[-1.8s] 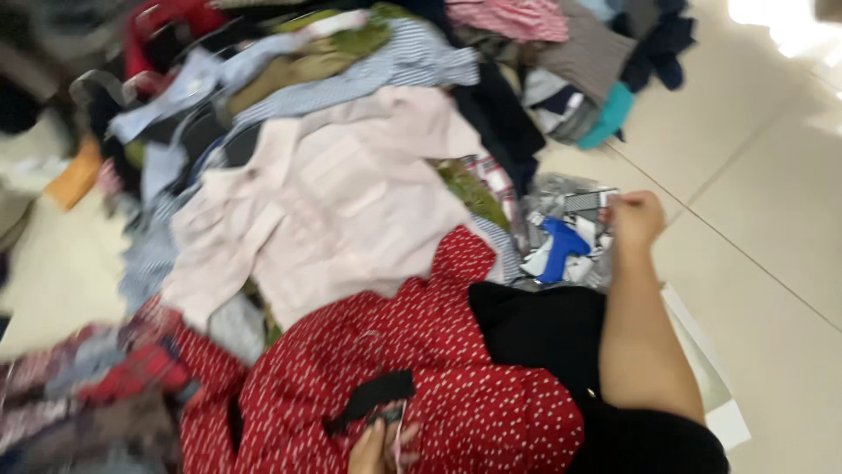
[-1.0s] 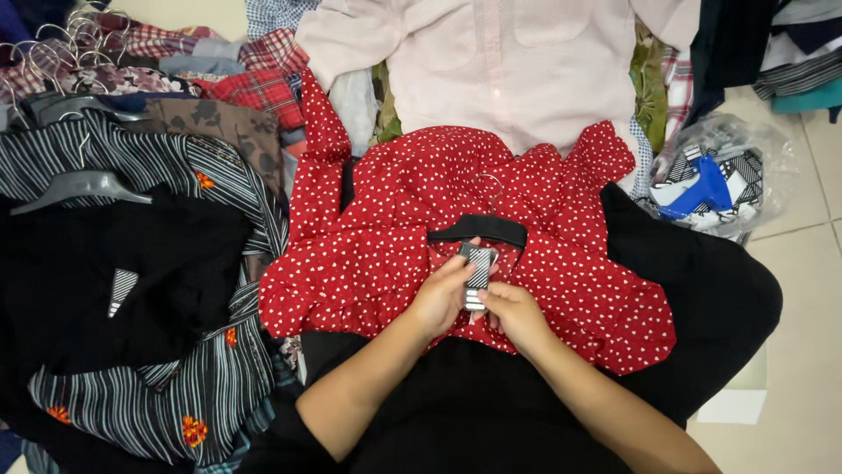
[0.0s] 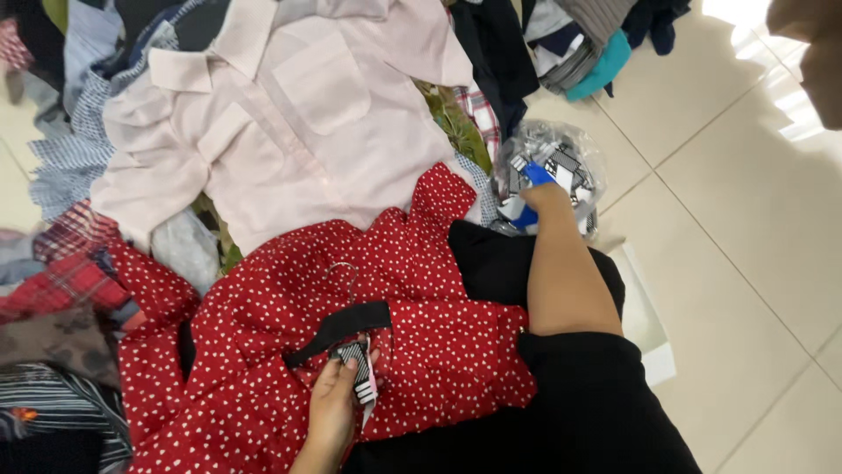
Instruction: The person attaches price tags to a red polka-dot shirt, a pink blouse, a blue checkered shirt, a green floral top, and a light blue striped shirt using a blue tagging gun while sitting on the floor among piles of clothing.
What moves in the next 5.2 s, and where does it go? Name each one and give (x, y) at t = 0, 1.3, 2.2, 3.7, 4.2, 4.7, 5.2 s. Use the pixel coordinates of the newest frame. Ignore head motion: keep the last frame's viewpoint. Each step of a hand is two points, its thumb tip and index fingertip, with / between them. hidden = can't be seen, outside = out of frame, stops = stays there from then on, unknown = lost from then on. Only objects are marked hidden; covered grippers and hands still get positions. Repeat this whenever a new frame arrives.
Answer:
red polka-dot shirt on hanger: (335, 329) (318, 327) (287, 349) (294, 342) (292, 343) (295, 341) (286, 345)
blue tagging gun: (537, 184) (416, 358) (409, 350) (404, 352) (411, 347) (405, 352) (391, 361)
left hand: (353, 367)/(360, 349) (365, 353)/(373, 345) (367, 381)/(356, 350) (352, 367)/(350, 340) (363, 372)/(363, 351) (375, 377)/(373, 355) (370, 370)/(347, 334)
right hand: (522, 203)/(536, 213) (404, 375)/(409, 367) (401, 369)/(405, 357) (398, 373)/(396, 360) (398, 372)/(402, 356) (392, 382)/(397, 365) (380, 379)/(396, 378)

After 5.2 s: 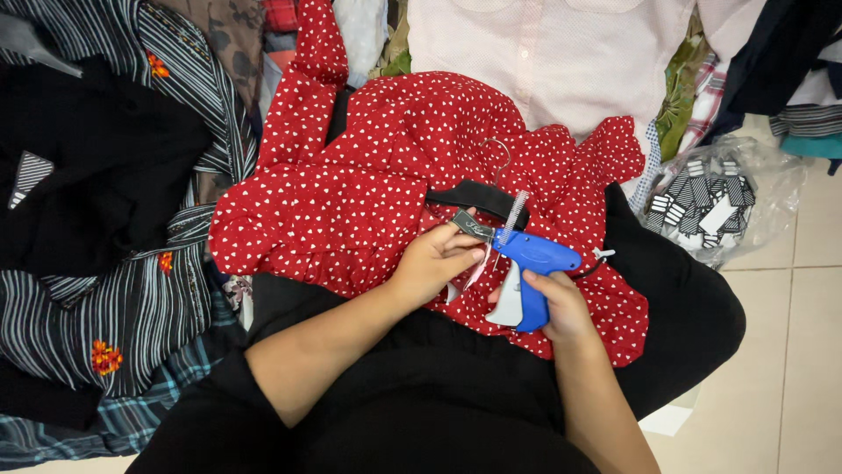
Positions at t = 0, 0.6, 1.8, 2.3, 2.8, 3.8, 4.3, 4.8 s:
left hand: (484, 262)/(479, 218) (488, 264)/(477, 217) (483, 268)/(485, 236) (483, 267)/(488, 240) (482, 262)/(477, 217) (480, 253)/(485, 228) stops
right hand: (510, 276)/(518, 285) (517, 278)/(514, 285) (511, 277)/(508, 273) (509, 280)/(508, 272) (514, 275)/(517, 279) (520, 283)/(516, 274) (518, 279)/(515, 273) (513, 282)/(510, 269)

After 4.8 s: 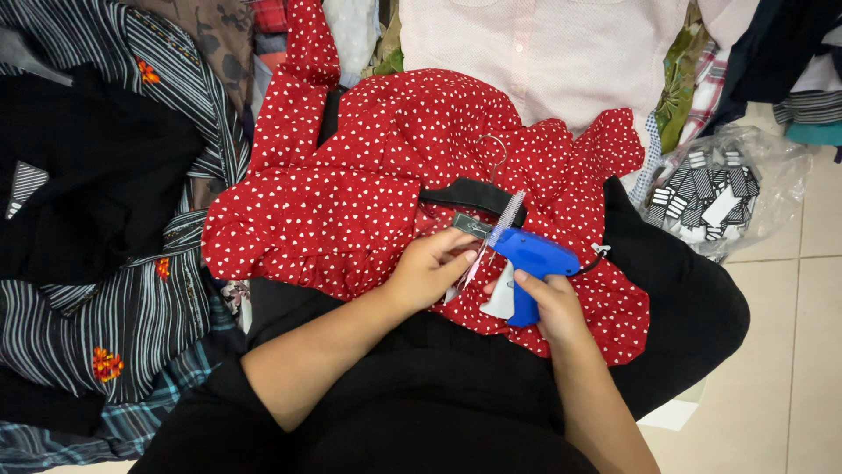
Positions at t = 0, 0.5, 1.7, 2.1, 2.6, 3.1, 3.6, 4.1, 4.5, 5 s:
red polka-dot shirt on hanger: (421, 187) (424, 187) (424, 188) (422, 189) (421, 191) (438, 206) (443, 192) (445, 208) (436, 208) (578, 136)
blue tagging gun: (525, 266) (520, 267) (516, 276) (515, 274) (518, 277) (800, 220) (690, 205) (705, 208) stops
black-and-white striped price tag: (471, 266) (471, 263) (467, 269) (463, 266) (454, 279) (441, 270) (418, 255) (452, 251) (442, 262) (523, 166)
left hand: (478, 262)/(485, 232) (478, 273)/(485, 251) (462, 271)/(466, 271) (462, 272)/(466, 267) (462, 262)/(464, 268) (458, 256)/(444, 264) (437, 247)/(424, 263) (464, 255)/(457, 248) (444, 271)/(461, 240) (399, 183)/(343, 118)
right hand: (510, 281)/(507, 267) (499, 287)/(497, 275) (509, 289)/(492, 282) (519, 281)/(504, 287) (518, 281)/(500, 289) (811, 228)/(828, 220) (742, 213)/(749, 213) (569, 234)/(568, 237) (573, 287)/(587, 268) (806, 255)/(812, 267)

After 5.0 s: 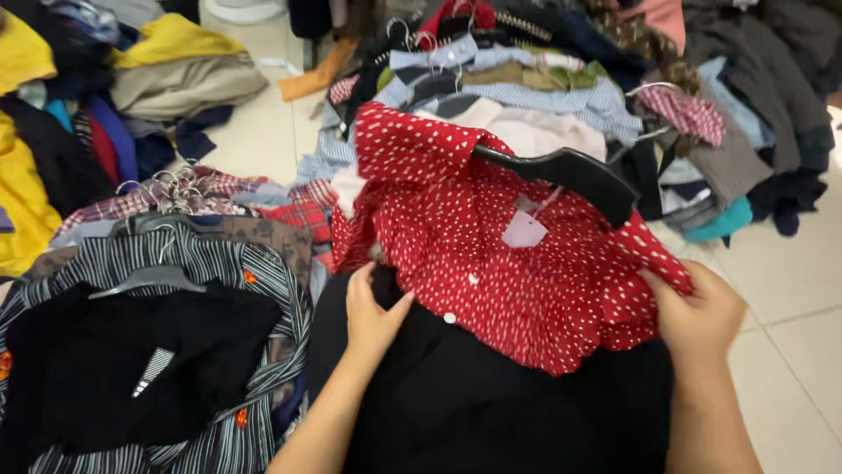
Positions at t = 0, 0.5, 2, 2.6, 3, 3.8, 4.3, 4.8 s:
red polka-dot shirt on hanger: (507, 250) (525, 178) (118, 394) (127, 393) (161, 368) stops
pale pink blouse on hanger: (526, 132) (526, 132) (526, 132) (526, 132) (526, 132) (521, 140) (518, 173) (474, 292)
black-and-white striped price tag: (488, 279) (529, 154) (131, 289) stops
left hand: (412, 302)/(373, 270) (458, 290)/(459, 271) (327, 304)/(316, 288) (178, 303)/(154, 301) (364, 205)/(338, 187) (432, 115)/(434, 112) (398, 240)/(413, 228) (400, 355)/(417, 335)
right hand: (650, 280)/(660, 287) (692, 198)/(723, 197) (485, 305)/(486, 301) (487, 318)/(492, 315) (485, 322)/(491, 321) unknown

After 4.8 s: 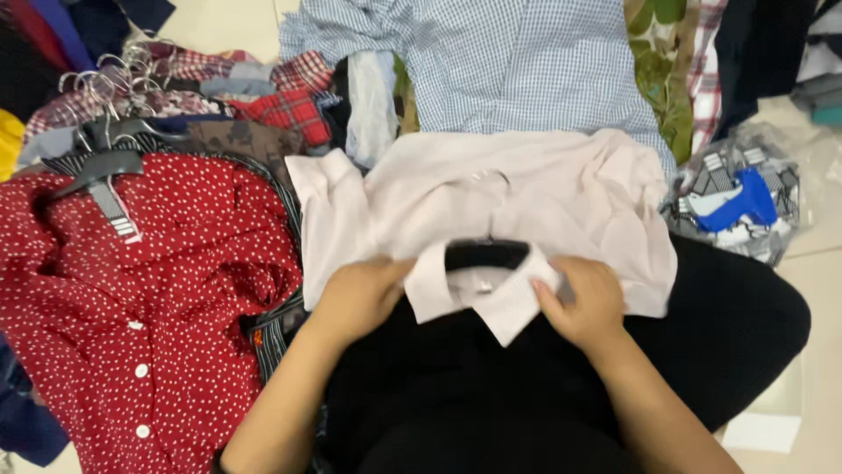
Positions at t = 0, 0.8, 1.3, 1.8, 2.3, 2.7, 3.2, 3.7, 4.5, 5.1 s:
left hand: (400, 294)/(418, 272) (494, 287)/(483, 289) (489, 297)/(483, 283) (488, 303)/(485, 281) (474, 290)/(483, 278) (479, 286)/(484, 279) (472, 296)/(481, 303) (489, 285)/(488, 281) unknown
right hand: (538, 289)/(556, 273) (526, 285)/(536, 272) (527, 283)/(538, 272) (490, 298)/(493, 285) (490, 286)/(489, 281) (490, 286)/(487, 278) (495, 290)/(489, 283) (512, 289)/(508, 282) (727, 186)/(724, 194) (756, 171)/(771, 175)

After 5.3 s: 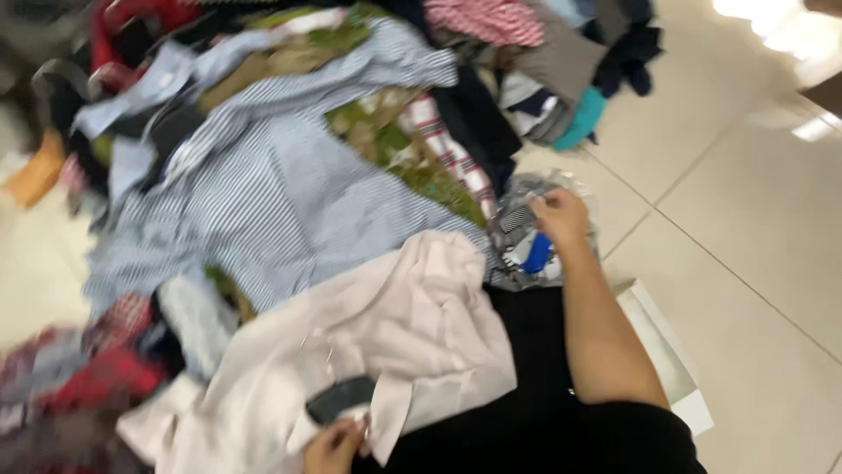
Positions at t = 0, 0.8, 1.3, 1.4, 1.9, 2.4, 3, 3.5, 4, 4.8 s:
pale pink blouse on hanger: (349, 362) (336, 375) (339, 377) (340, 377) (339, 373) (326, 381) (334, 381) (337, 375) (337, 377) (324, 381)
blue tagging gun: (534, 253) (534, 253) (534, 253) (534, 253) (534, 253) (534, 253) (548, 234) (553, 233) (524, 332) (415, 445)
black-and-white striped price tag: (533, 203) (385, 436) (381, 450) (381, 450) (379, 449) (373, 453) (371, 464) (373, 453) stops
left hand: (365, 434)/(363, 433) (373, 443)/(373, 422) (365, 448)/(371, 425) (365, 446)/(370, 424) (373, 445)/(371, 425) (372, 448)/(365, 433) (363, 458)/(356, 446) (366, 447)/(361, 436) (375, 443)/(376, 437) (372, 451)/(373, 432)
right hand: (536, 206)/(541, 208) (397, 460)/(390, 441) (388, 459)/(390, 442) (386, 458)/(389, 441) (385, 458)/(387, 440) (460, 309)/(468, 300) (520, 240)/(538, 265) (524, 250)/(556, 252) (530, 366)/(517, 334) outside/(413, 441)

